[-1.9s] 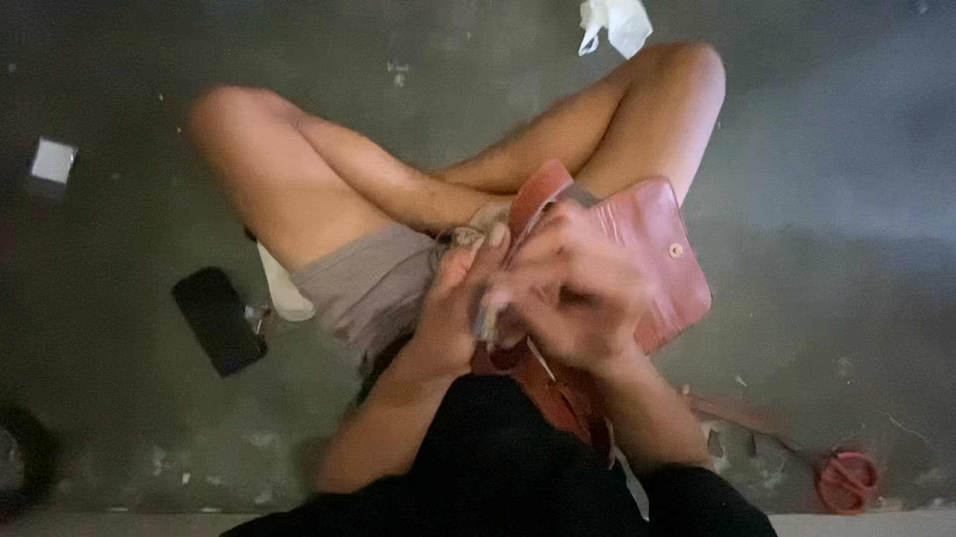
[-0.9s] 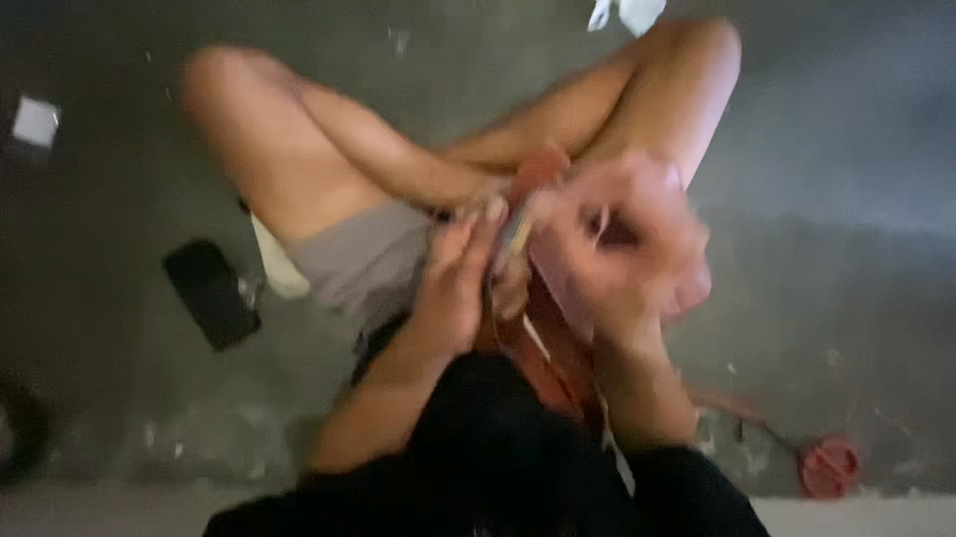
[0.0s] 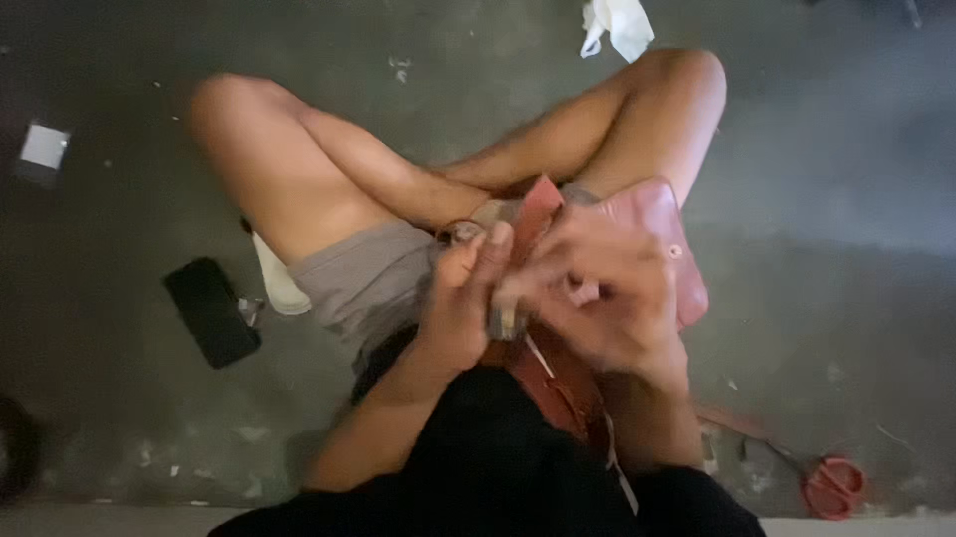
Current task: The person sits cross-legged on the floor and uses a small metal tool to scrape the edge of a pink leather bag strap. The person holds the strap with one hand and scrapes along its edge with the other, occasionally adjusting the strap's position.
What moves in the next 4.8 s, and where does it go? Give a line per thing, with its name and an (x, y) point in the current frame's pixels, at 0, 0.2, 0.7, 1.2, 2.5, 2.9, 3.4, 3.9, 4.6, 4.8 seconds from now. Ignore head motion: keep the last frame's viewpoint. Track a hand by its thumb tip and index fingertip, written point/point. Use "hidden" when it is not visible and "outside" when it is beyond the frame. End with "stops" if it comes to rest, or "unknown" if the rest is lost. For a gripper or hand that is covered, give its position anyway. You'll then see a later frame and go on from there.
small metal razor blade: (505, 318) (511, 305) (501, 307) (517, 240) (503, 285) (483, 291) (546, 247) (482, 322) (494, 280) (477, 309)
pink leather bag with strap: (526, 233) (526, 233) (518, 218) (509, 205) (525, 218) (506, 204) (473, 214) (454, 219) (487, 198) (483, 197)
left hand: (493, 227)/(503, 272) (496, 233)/(512, 260) (495, 220)/(504, 263) (480, 201)/(503, 249) (490, 212)/(504, 265) (476, 196)/(501, 241) (460, 178)/(471, 249) (437, 160)/(459, 228) (465, 184)/(494, 217) (460, 188)/(486, 210)
right hand: (517, 230)/(555, 274) (515, 243)/(533, 262) (500, 273)/(523, 272) (532, 215)/(556, 211) (514, 257)/(522, 253) (505, 262)/(524, 266) (575, 225)/(588, 221) (471, 342)/(483, 322) (482, 286)/(482, 274) (478, 301)/(472, 296)

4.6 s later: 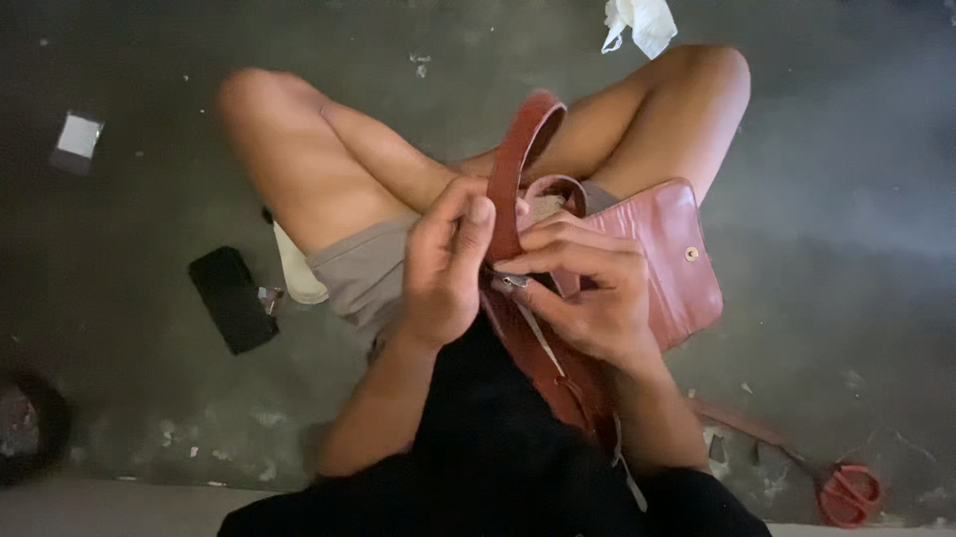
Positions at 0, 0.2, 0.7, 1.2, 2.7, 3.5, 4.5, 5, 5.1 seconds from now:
small metal razor blade: (509, 282) (492, 311) (516, 273) (507, 254) (580, 210) (607, 189) (568, 214) (590, 153) (593, 141)
pink leather bag with strap: (503, 201) (500, 200) (504, 216) (538, 209) (529, 224) (568, 211) (521, 211) (538, 196) (539, 195)
left hand: (483, 187)/(511, 220) (477, 191)/(502, 213) (496, 191)/(515, 220) (520, 211)/(536, 206) (520, 214)/(528, 238) (515, 302)/(561, 203) (503, 249)/(527, 192) (538, 321)/(538, 208) (551, 335)/(536, 214)
right hand: (498, 288)/(498, 275) (493, 302)/(487, 298) (510, 279)/(527, 264) (499, 259)/(511, 248) (593, 200)/(609, 206) (610, 185)/(628, 194) (583, 204)/(601, 208) (601, 143)/(615, 162) (601, 133)/(616, 156)

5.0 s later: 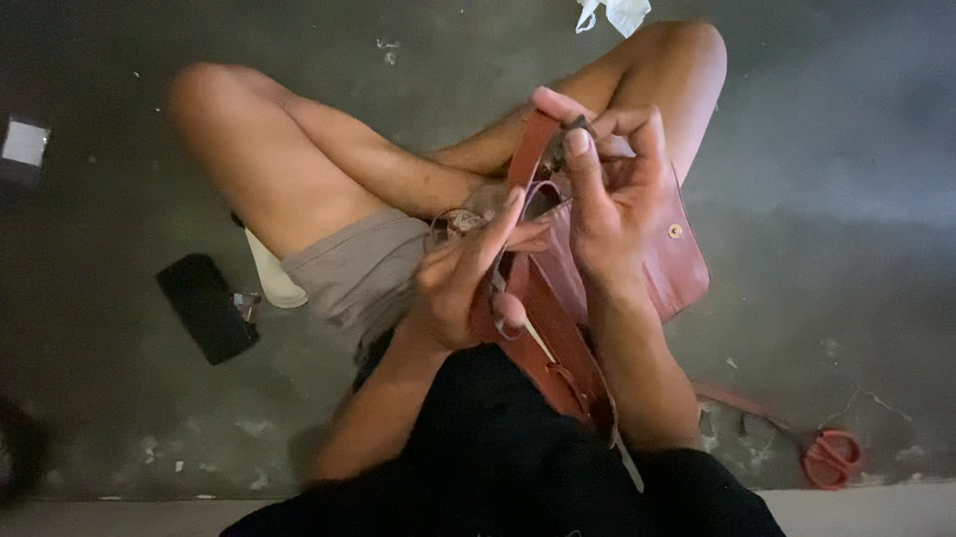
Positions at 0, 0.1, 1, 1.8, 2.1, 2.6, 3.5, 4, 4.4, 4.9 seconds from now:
small metal razor blade: (569, 139) (572, 126) (503, 124) (499, 146) (533, 147) (580, 191) (584, 210) (583, 221) (550, 229) (531, 283)
pink leather bag with strap: (517, 186) (517, 185) (446, 198) (465, 212) (516, 224) (571, 161) (599, 157) (562, 172) (530, 186) (523, 185)
left hand: (522, 318)/(517, 200) (537, 331)/(515, 205) (457, 231)/(435, 188) (448, 242)/(461, 215) (526, 250)/(509, 207) (579, 189)/(585, 133) (560, 249)/(567, 173) (572, 263)/(559, 173) (564, 295)/(504, 172) (535, 335)/(507, 170)
right hand: (580, 127)/(595, 147) (579, 117)/(596, 140) (505, 116)/(531, 130) (499, 158)/(504, 131) (540, 150)/(559, 153) (574, 192)/(594, 158) (578, 203)/(609, 173) (586, 209)/(613, 183) (553, 224)/(575, 199) (524, 265)/(548, 246)

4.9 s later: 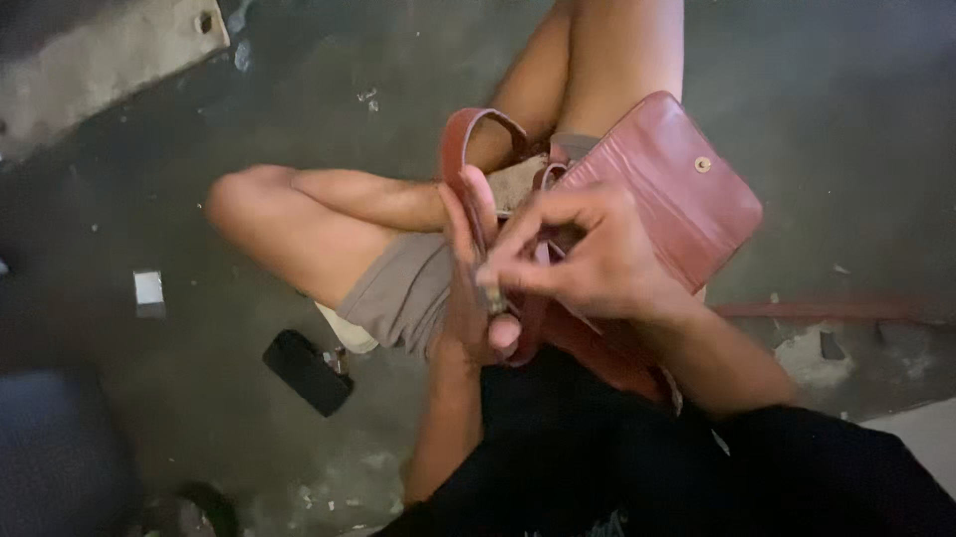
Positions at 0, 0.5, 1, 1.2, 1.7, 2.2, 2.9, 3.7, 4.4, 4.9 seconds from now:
small metal razor blade: (491, 291) (498, 252) (500, 270) (500, 264) (514, 276) (553, 230) (535, 247) (526, 282) (506, 328) (506, 254)
pink leather bag with strap: (462, 201) (461, 192) (462, 197) (466, 194) (484, 203) (449, 204) (437, 196) (521, 206) (520, 210) (498, 207)
left hand: (515, 338)/(453, 189) (522, 370)/(452, 216) (527, 354)/(456, 215) (539, 366)/(454, 212) (556, 316)/(462, 214) (555, 397)/(457, 219) (482, 440)/(425, 215) (560, 378)/(512, 221) (569, 393)/(523, 209) (573, 417)/(493, 205)
right hand: (479, 277)/(495, 252) (492, 244)/(505, 237) (495, 263)/(507, 246) (493, 261)/(510, 246) (505, 255)/(531, 264) (555, 210)/(539, 190) (546, 251)/(532, 213) (532, 283)/(550, 288) (520, 277)/(521, 292) (509, 269)/(525, 280)

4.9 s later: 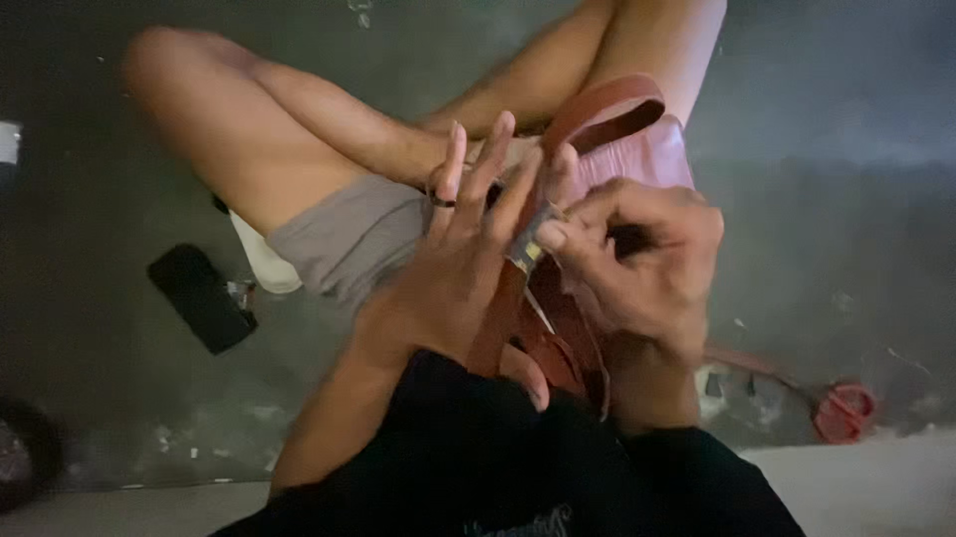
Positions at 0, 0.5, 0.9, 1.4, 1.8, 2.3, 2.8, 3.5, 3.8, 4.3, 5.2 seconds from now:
small metal razor blade: (535, 239) (519, 299) (517, 286) (550, 251) (500, 320) (543, 296) (581, 271) (510, 240) (546, 230) (537, 255) (505, 295)
pink leather bag with strap: (538, 186) (541, 216) (527, 222) (529, 233) (531, 236) (532, 237) (498, 219) (361, 210) (426, 209) (517, 209) (505, 209)
left hand: (547, 418)/(539, 182) (545, 415)/(533, 194) (533, 421)/(524, 181) (542, 429)/(534, 174) (539, 437)/(562, 183) (556, 426)/(533, 181) (529, 419)/(536, 145) (355, 303)/(403, 133) (415, 330)/(452, 155) (544, 360)/(511, 184) (547, 300)/(529, 175)
right hand: (536, 255)/(544, 270) (537, 268)/(543, 273) (522, 273)/(536, 282) (562, 226)/(573, 244) (519, 279)/(534, 296) (551, 274)/(566, 280) (570, 281)/(581, 260) (512, 235)/(502, 236) (553, 223)/(555, 226) (538, 250)/(549, 262) (524, 266)/(523, 276)

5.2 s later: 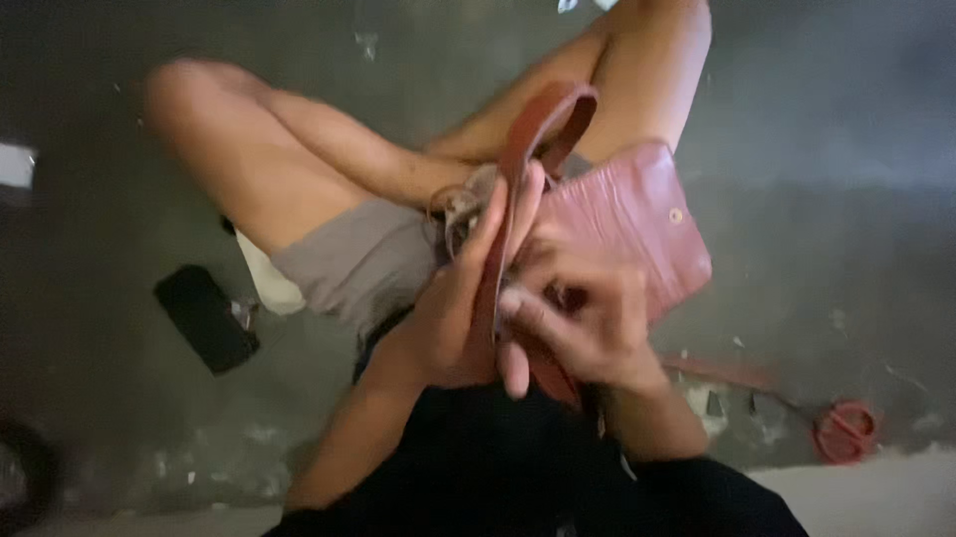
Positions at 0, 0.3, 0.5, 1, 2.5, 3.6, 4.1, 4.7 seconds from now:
small metal razor blade: (503, 306) (563, 258) (510, 296) (512, 269) (516, 305) (508, 319) (507, 321) (495, 344)
left hand: (544, 312)/(526, 192) (525, 391)/(507, 190) (553, 336)/(512, 192) (552, 389)/(500, 188) (525, 319)/(515, 190) (526, 371)/(493, 208) (532, 398)/(495, 214) (530, 404)/(492, 214)
right hand: (522, 278)/(521, 287) (578, 257)/(578, 277) (526, 279)/(537, 298) (513, 269)/(525, 278) (534, 266)/(543, 294) (526, 264)/(529, 289) (508, 289)/(518, 295) (501, 316)/(518, 326)

